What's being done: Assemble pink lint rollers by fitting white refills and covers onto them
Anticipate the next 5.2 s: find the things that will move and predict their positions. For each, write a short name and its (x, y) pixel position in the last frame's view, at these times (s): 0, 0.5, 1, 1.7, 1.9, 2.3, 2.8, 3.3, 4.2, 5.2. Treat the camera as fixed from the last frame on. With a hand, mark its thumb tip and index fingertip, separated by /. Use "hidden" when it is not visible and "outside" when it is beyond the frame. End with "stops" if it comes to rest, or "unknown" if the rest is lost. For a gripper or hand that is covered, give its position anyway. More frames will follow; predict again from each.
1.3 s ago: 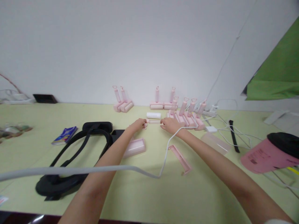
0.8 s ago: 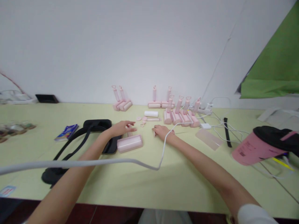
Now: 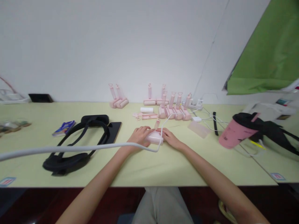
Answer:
translucent pink roller cover: (199, 129) (186, 129) (145, 123) (147, 119) stops
translucent pink roller cover: (154, 138) (141, 143) (135, 161) (151, 128) (155, 128) (157, 134) (138, 129) (137, 128) (133, 126) (133, 126)
pink lint roller frame: (156, 133) (147, 140) (143, 155) (157, 127) (162, 128) (165, 135) (170, 133) (162, 137) (161, 140) (161, 142)
white lint refill roll: hidden hidden hidden (151, 128) (156, 128) (159, 134) (165, 131) (157, 136) (158, 133) (160, 135)
clear pink handle tube: (157, 126) (151, 131) (150, 144) hidden hidden hidden hidden hidden (173, 146) (171, 152)
pink heart-loop handle cap: (158, 121) (157, 126) (156, 137) (176, 126) (182, 133) hidden hidden hidden (184, 152) (182, 162)
left hand: (149, 142)/(154, 131) (140, 152)/(143, 137) (132, 173)/(139, 150) (146, 120)/(151, 126) (160, 129)/(153, 121) (161, 132)/(157, 125) (138, 123)/(136, 122) (139, 120)/(139, 117) (164, 132)/(163, 125) (166, 134)/(165, 131)
right hand: (160, 133)/(155, 131) (190, 134)/(188, 125) (151, 124)/(144, 119) (157, 136)/(159, 127) (160, 136)/(164, 132) (163, 134)/(164, 135) (168, 131)/(172, 136) (160, 136)/(164, 140) (164, 128)/(161, 125) (165, 130)/(166, 136)

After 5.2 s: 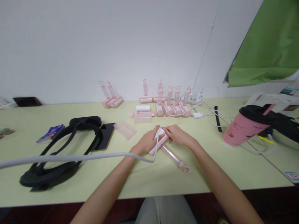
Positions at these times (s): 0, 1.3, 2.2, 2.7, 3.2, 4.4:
pink lint roller frame: (159, 144) (163, 139) (168, 139) (165, 142) (168, 127) (182, 128)
white lint refill roll: (158, 136) (156, 136) (160, 139) (158, 142) (143, 129) (151, 122)
clear pink handle tube: (171, 155) (175, 146) (179, 148) (178, 154) (170, 143) hidden
pink heart-loop handle cap: (185, 167) (194, 155) (201, 159) (192, 165) (174, 158) (173, 149)
round pink roller end cap: hidden hidden hidden hidden (147, 120) (160, 124)
left hand: (164, 135)/(163, 132) (169, 128)/(167, 128) (170, 127)/(170, 129) (169, 129)/(171, 130) (148, 118)/(153, 123) (145, 117)/(143, 116)
right hand: (163, 131)/(165, 138) (166, 124)/(163, 127) (167, 124)/(167, 125) (166, 126)/(167, 126) (175, 122)/(175, 120) (168, 126)/(167, 122)

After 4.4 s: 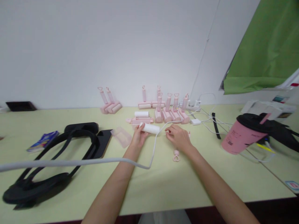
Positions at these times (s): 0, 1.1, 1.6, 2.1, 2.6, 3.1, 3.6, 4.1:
white lint refill roll: (150, 129) (150, 136) (147, 133) (158, 135) (158, 135) (159, 135) (156, 140) (148, 135)
round pink roller end cap: (159, 131) (160, 137) (162, 138) hidden hidden hidden hidden hidden
round pink roller end cap: hidden hidden hidden (148, 134) (148, 133) (148, 133) (139, 132) (131, 130)
left hand: (145, 124)/(142, 122) (144, 129)/(144, 130) (139, 127)/(141, 129) (150, 131)/(152, 127) (150, 135)/(152, 129) (150, 134)/(151, 127) (137, 129)/(140, 129) (137, 133)/(136, 134)
right hand: (168, 133)/(166, 129) (160, 143)/(155, 137) (166, 139)/(162, 133) (160, 140)/(160, 128) (161, 141)/(159, 131) (161, 141)/(159, 132) (160, 143)/(158, 134) (153, 137)/(151, 130)

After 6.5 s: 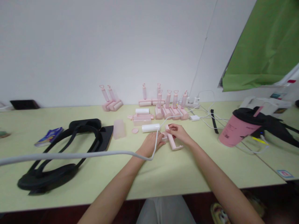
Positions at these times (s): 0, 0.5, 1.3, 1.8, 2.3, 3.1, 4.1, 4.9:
pink lint roller frame: (171, 139) (167, 136) (171, 138) (170, 133) (178, 128) (190, 120) (191, 132) (191, 132)
clear pink handle tube: (164, 138) (161, 135) (162, 137) (163, 134) (145, 151) (141, 125) (162, 135) (155, 145)
pink heart-loop handle cap: hidden hidden hidden hidden (134, 158) (134, 119) (169, 135) (166, 138)
left hand: (165, 142)/(164, 137) (159, 138)/(160, 134) (166, 140)/(161, 139) (166, 134)/(162, 136) (159, 142)/(151, 143) (137, 118)/(142, 123) (159, 136)/(159, 134) (162, 145)/(153, 147)

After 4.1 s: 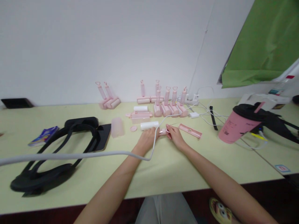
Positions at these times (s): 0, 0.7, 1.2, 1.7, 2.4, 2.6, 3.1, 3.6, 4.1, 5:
clear pink handle tube: (161, 133) (154, 143) (160, 127) (131, 146) (152, 131) (151, 131) (148, 132) stops
pink heart-loop handle cap: (168, 133) (165, 136) (164, 126) (167, 122) (162, 125) stops
left hand: (158, 134)/(158, 132) (162, 144)/(152, 146) (167, 131)/(161, 132) (143, 137)/(138, 143) (155, 133)/(152, 131) (155, 130)/(152, 129) (138, 121)/(140, 125) (141, 126)/(142, 129) (138, 124)/(142, 130) unknown
right hand: (167, 125)/(169, 134) (163, 132)/(168, 140) (161, 118)/(166, 124) (169, 115)/(172, 122) (165, 123)/(164, 124) (166, 122)/(164, 124) (168, 124)/(165, 122) (175, 126)/(169, 124) (166, 134)/(161, 137) (166, 128)/(162, 127)

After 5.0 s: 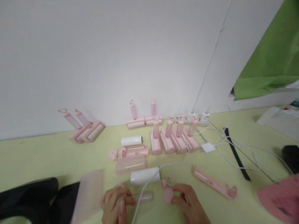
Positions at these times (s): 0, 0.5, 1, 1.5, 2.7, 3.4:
right hand: (178, 199)/(170, 199) (184, 201)/(175, 199) (171, 185)/(169, 180) (175, 184)/(168, 178) (174, 181)/(171, 173) (174, 180)/(170, 174)

